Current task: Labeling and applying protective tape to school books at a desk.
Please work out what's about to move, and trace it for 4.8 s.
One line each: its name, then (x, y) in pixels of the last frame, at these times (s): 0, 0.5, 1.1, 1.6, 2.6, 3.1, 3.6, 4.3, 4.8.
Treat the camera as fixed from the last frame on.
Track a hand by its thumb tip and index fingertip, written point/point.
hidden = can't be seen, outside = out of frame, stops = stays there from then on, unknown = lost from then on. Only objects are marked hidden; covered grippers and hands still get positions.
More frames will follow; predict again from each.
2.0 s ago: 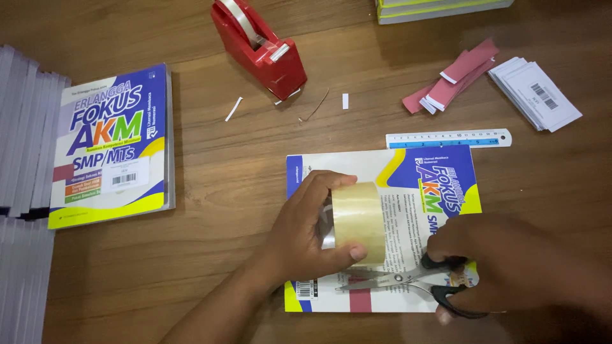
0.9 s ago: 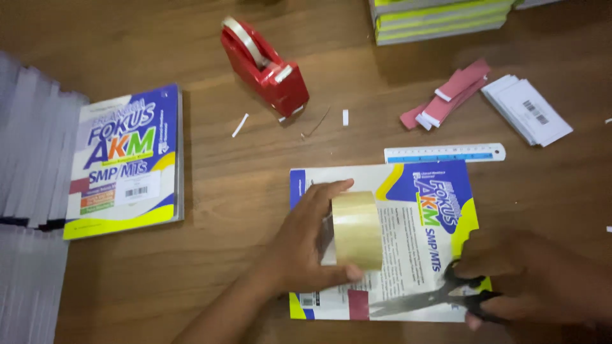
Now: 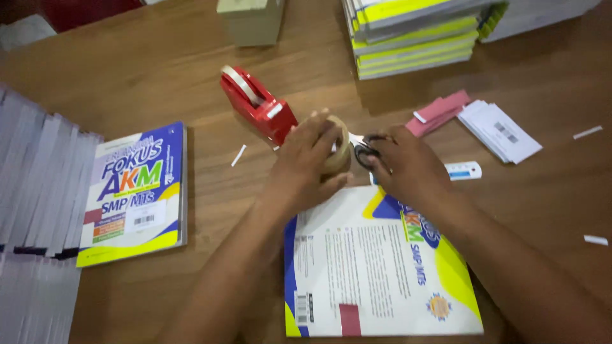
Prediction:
Erlangga Fokus AKM book: (378, 260) (373, 257) (375, 261) (373, 264) (334, 267) (338, 261) (340, 260) (338, 249) (338, 249)
left hand: (346, 180)/(339, 132) outside/(335, 245) (325, 275)/(335, 252) outside/(398, 299) (248, 260)/(261, 248) (268, 249)/(259, 237) (294, 295)/(278, 228) outside/(515, 317) unknown
right hand: (367, 164)/(371, 151) (357, 319)/(374, 294) (341, 321)/(377, 298) (434, 230)/(420, 221) (390, 242)/(381, 221) (370, 239)/(383, 217) (372, 236)/(370, 213) (501, 145)/(512, 126) (513, 134)/(536, 125)

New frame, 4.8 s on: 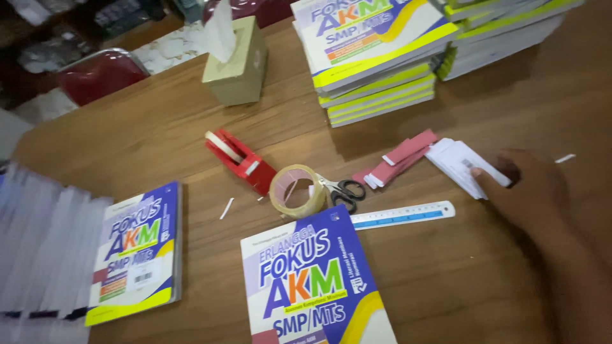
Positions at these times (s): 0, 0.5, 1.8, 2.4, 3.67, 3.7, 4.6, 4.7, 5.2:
black-handled scissors: (340, 191) (340, 191) (340, 191) (340, 191) (335, 184) (334, 184) (337, 177) (354, 213) (369, 268)
white barcode label: (481, 169) (469, 165) (296, 300) (310, 305) (269, 287) (267, 285) (262, 285) (268, 288) (308, 328)
right hand: (477, 174)/(500, 162) (488, 173)/(488, 163) (322, 297)/(317, 273) (346, 296)/(341, 269) (351, 198)/(352, 190) (352, 200)/(351, 188) (345, 206)/(342, 198) (342, 247)/(338, 233) (343, 309)/(346, 290)

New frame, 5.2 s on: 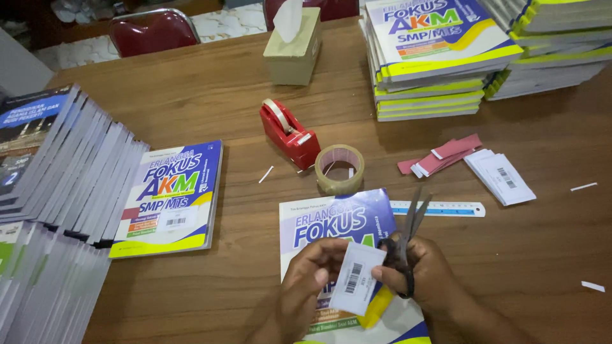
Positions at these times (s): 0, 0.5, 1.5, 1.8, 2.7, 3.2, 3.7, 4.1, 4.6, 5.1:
black-handled scissors: (404, 244) (370, 277) (360, 285) (360, 285) (367, 284) (377, 275) (380, 272) (381, 256) (364, 274) (362, 275)
white barcode label: (357, 278) (325, 276) (328, 286) (329, 287) (322, 283) (332, 269) (335, 264) (333, 242) (318, 259) (322, 256)
left hand: (331, 281)/(349, 246) (331, 260)/(332, 256) (338, 267)/(337, 260) (339, 267)/(338, 261) (338, 273)/(323, 233) (350, 289)/(327, 225) (349, 288)/(327, 225) (334, 272)/(313, 217) (330, 283)/(312, 245) (334, 269)/(336, 262)
right hand: (378, 275)/(382, 259) (356, 305)/(359, 282) (351, 313)/(355, 305) (352, 312)/(351, 304) (365, 323)/(373, 313) (374, 307)/(380, 302) (376, 301)/(380, 294) (380, 292)/(380, 282) (363, 303)/(358, 302) (359, 307)/(346, 291)

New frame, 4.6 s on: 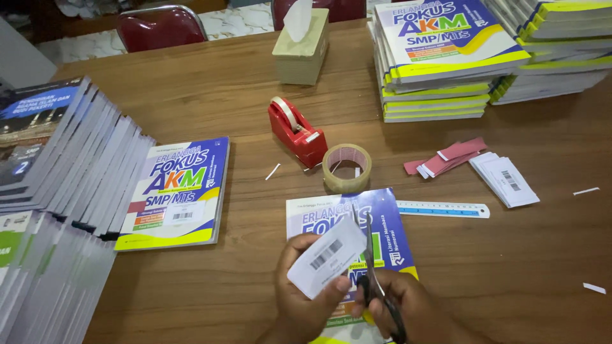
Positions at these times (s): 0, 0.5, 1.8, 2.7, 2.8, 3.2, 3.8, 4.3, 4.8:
black-handled scissors: (371, 273) (369, 274) (375, 270) (367, 278) (368, 278) (363, 288) stops
white barcode label: (327, 256) (329, 254) (325, 247) (325, 256) (326, 255) (315, 259) (310, 259) stops
left hand: (340, 280)/(321, 242) (342, 267)/(344, 261) (335, 264)/(333, 253) (349, 275)/(335, 242) (343, 270)/(330, 245) (342, 266)/(328, 244) (336, 264)/(339, 258) (340, 265)/(341, 258) (341, 265)/(341, 258)
right hand: (370, 302)/(363, 301) (366, 306)/(351, 290) (368, 303)/(379, 301) (365, 305)/(360, 309) (366, 304)/(362, 307) (358, 314)/(358, 318) (352, 324)/(355, 319) (353, 323)/(356, 316) (352, 322)/(358, 321)

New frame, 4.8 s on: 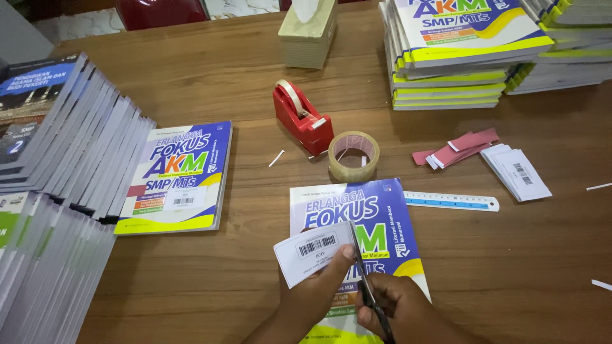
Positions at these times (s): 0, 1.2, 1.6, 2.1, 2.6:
left hand: (346, 255)/(346, 248) (344, 255)/(345, 249) (345, 255)/(346, 247) (337, 245)/(339, 244) (347, 259)/(350, 251)

